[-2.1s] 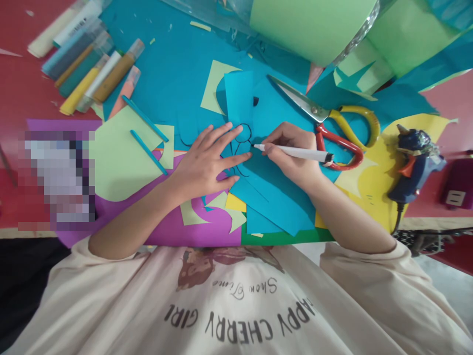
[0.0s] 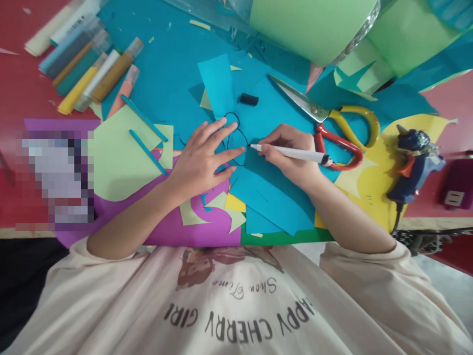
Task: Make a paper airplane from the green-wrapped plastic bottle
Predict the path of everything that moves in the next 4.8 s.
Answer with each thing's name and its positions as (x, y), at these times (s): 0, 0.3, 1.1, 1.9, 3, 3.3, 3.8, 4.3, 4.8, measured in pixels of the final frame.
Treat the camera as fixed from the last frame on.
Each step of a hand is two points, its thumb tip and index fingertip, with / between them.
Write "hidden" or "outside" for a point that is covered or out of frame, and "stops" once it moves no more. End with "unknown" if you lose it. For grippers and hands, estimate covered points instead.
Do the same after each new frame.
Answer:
white marker pen: (290, 153) (290, 153) (291, 159) (300, 147) (311, 140) (295, 153) (289, 157) (288, 156) (285, 155)
blue paper strip with propeller outline: (230, 122) (230, 122) (230, 122) (230, 122) (251, 170) (253, 178) stops
left hand: (236, 166)/(244, 151) (236, 165)/(244, 151) (236, 166)/(244, 149) (235, 167)/(243, 153) (240, 192)/(253, 171) (239, 198)/(255, 181) stops
right hand: (256, 147)/(260, 151) (258, 149)/(261, 155) (258, 159)/(262, 167) (265, 139)/(270, 148) (282, 128)/(279, 142) (255, 148)/(274, 161) (254, 157)/(269, 167) (250, 156)/(267, 164) (249, 155)/(264, 161)

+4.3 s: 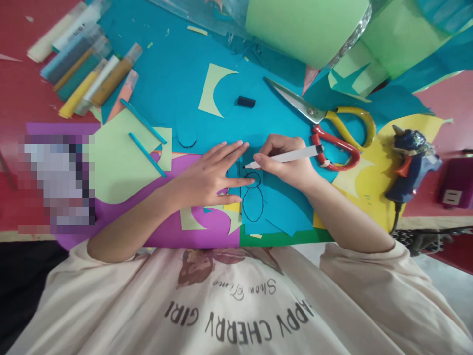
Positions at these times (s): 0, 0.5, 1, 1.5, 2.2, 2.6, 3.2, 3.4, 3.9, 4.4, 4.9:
white marker pen: (285, 157) (283, 156) (282, 155) (283, 154) (283, 150) (283, 149) (289, 145) (289, 145) (304, 142) (286, 143) (289, 142)
right hand: (247, 158)/(265, 165) (246, 156)/(262, 163) (248, 154)/(261, 161) (249, 152)/(261, 159) (251, 144)/(264, 151) (252, 143)/(263, 148) (259, 134)/(271, 144) (259, 133)/(270, 145) (276, 127)/(281, 143) (254, 135)/(267, 142) (259, 131)/(271, 143)

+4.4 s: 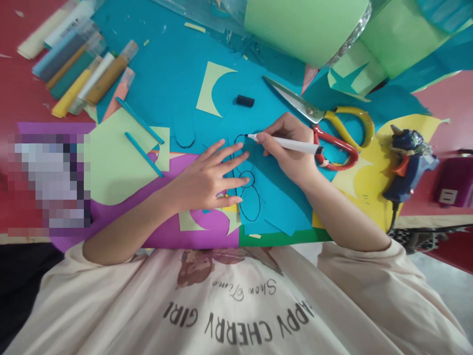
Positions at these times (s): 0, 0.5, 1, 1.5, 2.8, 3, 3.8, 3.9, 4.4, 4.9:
white marker pen: (285, 143) (289, 142) (293, 144) (300, 142) (290, 153) (290, 153) (290, 151) (289, 153) (278, 127) (272, 123)
blue paper strip with propeller outline: (247, 178) (247, 178) (246, 177) (245, 172) (245, 170) (245, 170) (245, 170) (245, 170) (245, 170) (239, 162)
left hand: (240, 198)/(248, 183) (241, 197)/(248, 183) (240, 196)/(248, 181) (240, 192)/(247, 177) (238, 190)/(248, 174) (238, 190)/(248, 174) (238, 189)/(248, 174) (239, 189)/(247, 174) (238, 192)/(240, 179) (236, 191)/(242, 173)
right hand: (253, 135)/(266, 141) (258, 131)/(270, 143) (262, 133)/(272, 145) (265, 133)/(275, 148) (258, 149)/(270, 159) (257, 151)/(269, 159) (255, 147)/(269, 158) (254, 149)/(268, 158) (252, 134)/(246, 118) (252, 123)/(242, 113)

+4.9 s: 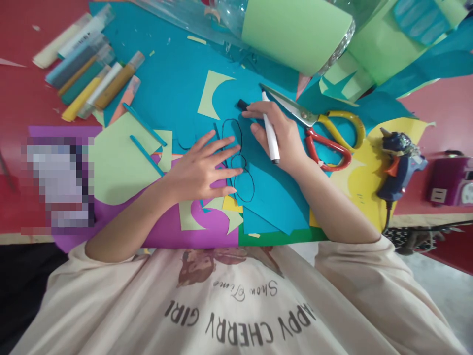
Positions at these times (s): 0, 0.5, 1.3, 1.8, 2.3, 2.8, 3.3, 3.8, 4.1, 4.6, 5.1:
white marker pen: (269, 126) (269, 163) (281, 144) (265, 149) (259, 149) (257, 152) (254, 155) (198, 95) stops
black marker cap: (243, 106) (224, 140) (223, 151) (221, 154) (220, 152) (218, 155) (216, 160) (183, 123) stops
left hand: (235, 191)/(241, 174) (225, 150)/(225, 148) (228, 156)/(227, 152) (229, 158)/(229, 151) (226, 159)/(228, 150) (227, 161)/(228, 153) (229, 165)/(229, 160) (195, 125)/(195, 101) (225, 157)/(230, 153) (230, 164)/(235, 155) (235, 179)/(239, 175)
right hand: (250, 126)/(240, 117) (247, 174)/(239, 155) (274, 132)/(264, 141) (259, 141)/(247, 149) (257, 141)/(249, 148) (253, 147)/(246, 151) (251, 150)/(242, 155) (249, 146)/(244, 143) (246, 151)/(241, 148) (251, 145)/(249, 143) (247, 157)/(246, 143)

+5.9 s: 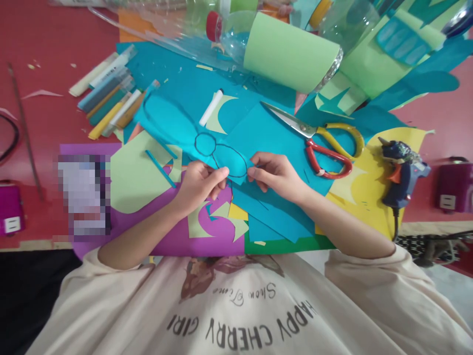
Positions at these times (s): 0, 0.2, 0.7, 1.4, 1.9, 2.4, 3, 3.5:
blue paper strip with propeller outline: (205, 144) (202, 166) (192, 161) (191, 164) (189, 160) (196, 161) stops
scissors with red and yellow handles: (311, 132) (311, 132) (311, 135) (332, 154) (322, 191) (281, 202) stops
left hand: (229, 170)/(219, 182) (237, 178)/(223, 198) (230, 168)/(224, 191) (231, 161)/(231, 186) (230, 160)/(230, 182) (237, 161)/(231, 184) stops
right hand: (242, 172)/(253, 174) (251, 173)/(255, 180) (328, 161)/(328, 128) (322, 179)/(321, 160) (354, 209)/(308, 205) (292, 214)/(270, 217) (288, 213)/(268, 216) (286, 213)/(268, 215)

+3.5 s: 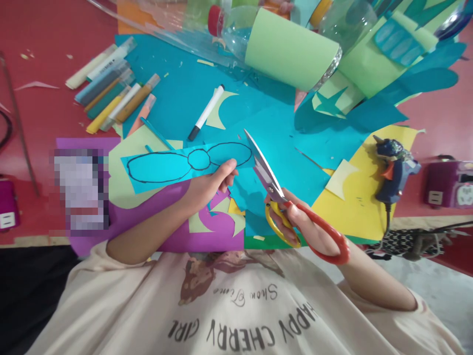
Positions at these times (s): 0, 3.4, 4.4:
blue paper strip with propeller outline: (197, 159) (210, 134) (211, 135)
left hand: (236, 160)/(232, 182) (231, 163)/(223, 185) (230, 164)/(221, 183)

